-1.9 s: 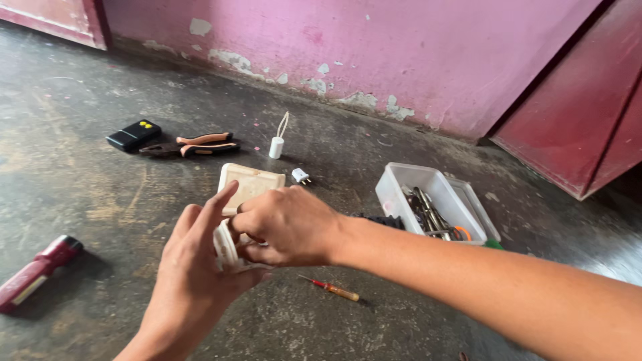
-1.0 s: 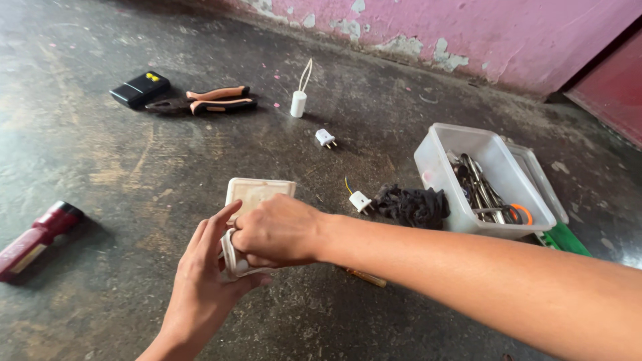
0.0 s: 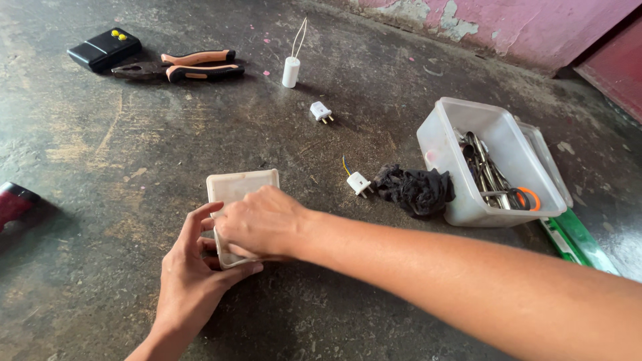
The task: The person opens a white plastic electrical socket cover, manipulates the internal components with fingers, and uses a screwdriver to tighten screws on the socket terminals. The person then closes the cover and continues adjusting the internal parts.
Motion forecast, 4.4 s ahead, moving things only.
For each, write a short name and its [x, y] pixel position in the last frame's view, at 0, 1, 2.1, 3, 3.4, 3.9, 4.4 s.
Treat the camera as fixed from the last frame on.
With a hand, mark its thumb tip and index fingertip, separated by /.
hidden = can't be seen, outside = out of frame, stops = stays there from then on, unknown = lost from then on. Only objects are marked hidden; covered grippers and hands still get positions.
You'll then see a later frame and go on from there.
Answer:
left hand: [261, 264]/[221, 197] [263, 267]/[224, 205] [257, 259]/[216, 202] [261, 261]/[220, 206] [252, 264]/[213, 211] [260, 257]/[218, 208] [257, 259]/[213, 211]
right hand: [233, 235]/[245, 227] [242, 244]/[246, 246] [230, 244]/[240, 248] [235, 233]/[231, 234] [234, 238]/[247, 236] [229, 235]/[233, 235] [225, 236]/[229, 238]

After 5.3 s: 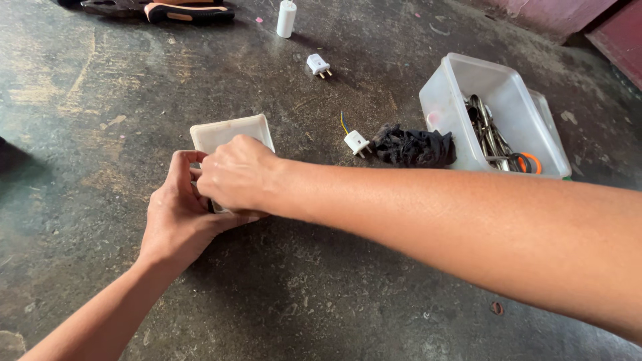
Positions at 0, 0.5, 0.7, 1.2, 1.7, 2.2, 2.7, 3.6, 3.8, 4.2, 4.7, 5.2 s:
white hinged plastic socket box: [236, 165] [238, 164] [241, 162] [231, 161] [235, 164] [236, 160] [235, 162] [233, 161] [232, 161] [233, 161] [231, 161] [218, 154]
left hand: [256, 214]/[211, 155] [252, 215]/[207, 153] [255, 213]/[210, 157] [248, 210]/[195, 152] [246, 217]/[203, 162] [253, 205]/[201, 150] [253, 208]/[204, 154] [253, 208]/[200, 152] [251, 210]/[198, 159] [253, 210]/[200, 160] [252, 210]/[201, 160] [234, 201]/[193, 156]
right hand: [224, 186]/[231, 184] [234, 189]/[240, 189] [233, 177]/[239, 168] [221, 190]/[227, 185] [224, 181]/[231, 181] [218, 184]/[229, 184] [225, 191]/[222, 187] [221, 189]/[226, 189] [231, 180]/[237, 178] [233, 192]/[248, 187] [236, 188]/[235, 188] [214, 181]/[217, 179]

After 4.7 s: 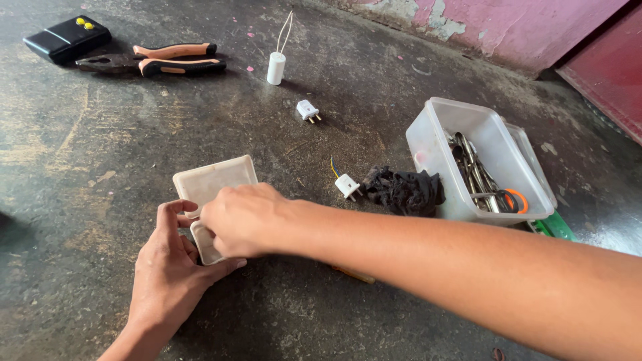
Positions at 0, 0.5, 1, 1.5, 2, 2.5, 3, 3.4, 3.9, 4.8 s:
white hinged plastic socket box: [221, 210] [207, 203] [198, 197] [199, 196] [202, 196] [203, 193] [199, 199] [190, 199] [182, 196] [177, 197]
left hand: [241, 259]/[190, 210] [224, 251]/[183, 206] [212, 243]/[174, 202] [204, 244]/[177, 200] [211, 250]/[177, 206] [208, 255]/[178, 208] [214, 259]/[180, 211] [213, 258]/[171, 212] [205, 252]/[163, 209] [204, 253]/[162, 209]
right hand: [225, 237]/[224, 235] [203, 230]/[206, 227] [195, 232]/[197, 225] [207, 220]/[204, 209] [206, 216]/[207, 216] [209, 224]/[206, 221] [203, 215]/[211, 211] [194, 222]/[202, 225] [191, 223]/[193, 221] [183, 224]/[189, 226]

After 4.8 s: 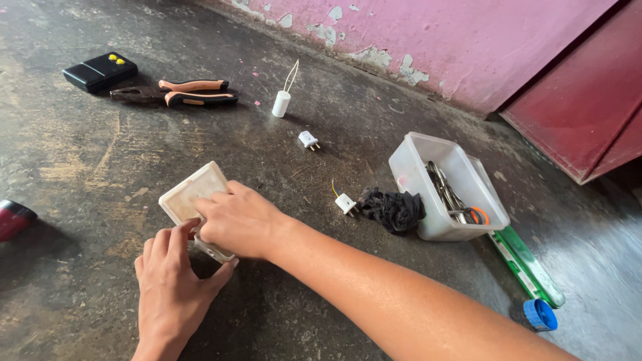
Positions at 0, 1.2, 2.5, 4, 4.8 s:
white hinged plastic socket box: [209, 214] [203, 213] [197, 211] stops
left hand: [233, 265]/[195, 225] [220, 265]/[185, 219] [218, 264]/[184, 214] [217, 262]/[176, 211] [218, 263]/[177, 219]

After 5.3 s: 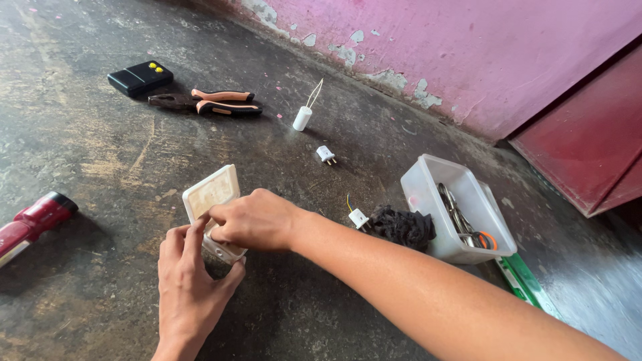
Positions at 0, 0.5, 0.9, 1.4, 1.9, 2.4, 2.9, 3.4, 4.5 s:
white hinged plastic socket box: [221, 217] [219, 217] [220, 216] [217, 218] [216, 217] [218, 219] [218, 217] [229, 217] [202, 227]
left hand: [239, 264]/[204, 214] [237, 265]/[204, 213] [239, 265]/[203, 216] [238, 266]/[201, 214] [236, 265]/[198, 215] [237, 268]/[201, 219] [233, 271]/[200, 213] [241, 270]/[211, 220] [223, 266]/[204, 256]
right hand: [224, 234]/[224, 237] [229, 231]/[233, 225] [222, 243]/[226, 236] [221, 237]/[228, 229] [224, 236]/[221, 235] [225, 236]/[227, 236] [227, 236]/[229, 227] [248, 254]/[244, 239] [292, 287]/[295, 254]

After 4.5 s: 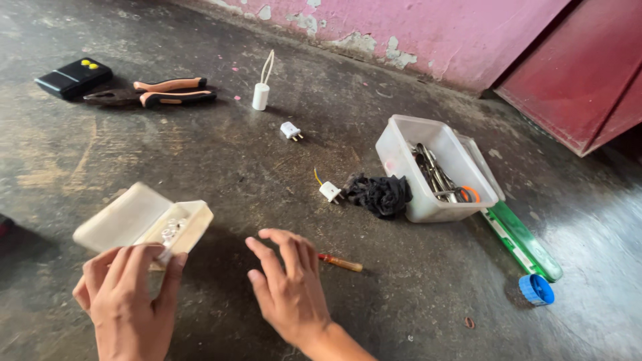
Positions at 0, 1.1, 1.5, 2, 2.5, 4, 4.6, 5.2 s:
white hinged plastic socket box: [152, 226] [116, 218] [118, 213] [114, 209] [101, 224] [138, 266] [153, 267] [152, 268]
left hand: [182, 261]/[159, 253] [54, 250]/[88, 248] [147, 310]/[133, 294] [123, 288]/[100, 263] [101, 295]/[96, 259] [125, 309]/[134, 294] [128, 308]/[133, 297] [119, 312]/[130, 306]
right hand: [251, 271]/[250, 238] [130, 278]/[112, 249] [159, 219]/[160, 230] [154, 225]/[152, 225] [147, 239]/[163, 233] [172, 275]/[186, 232] [175, 287]/[197, 244] [173, 283]/[193, 243]

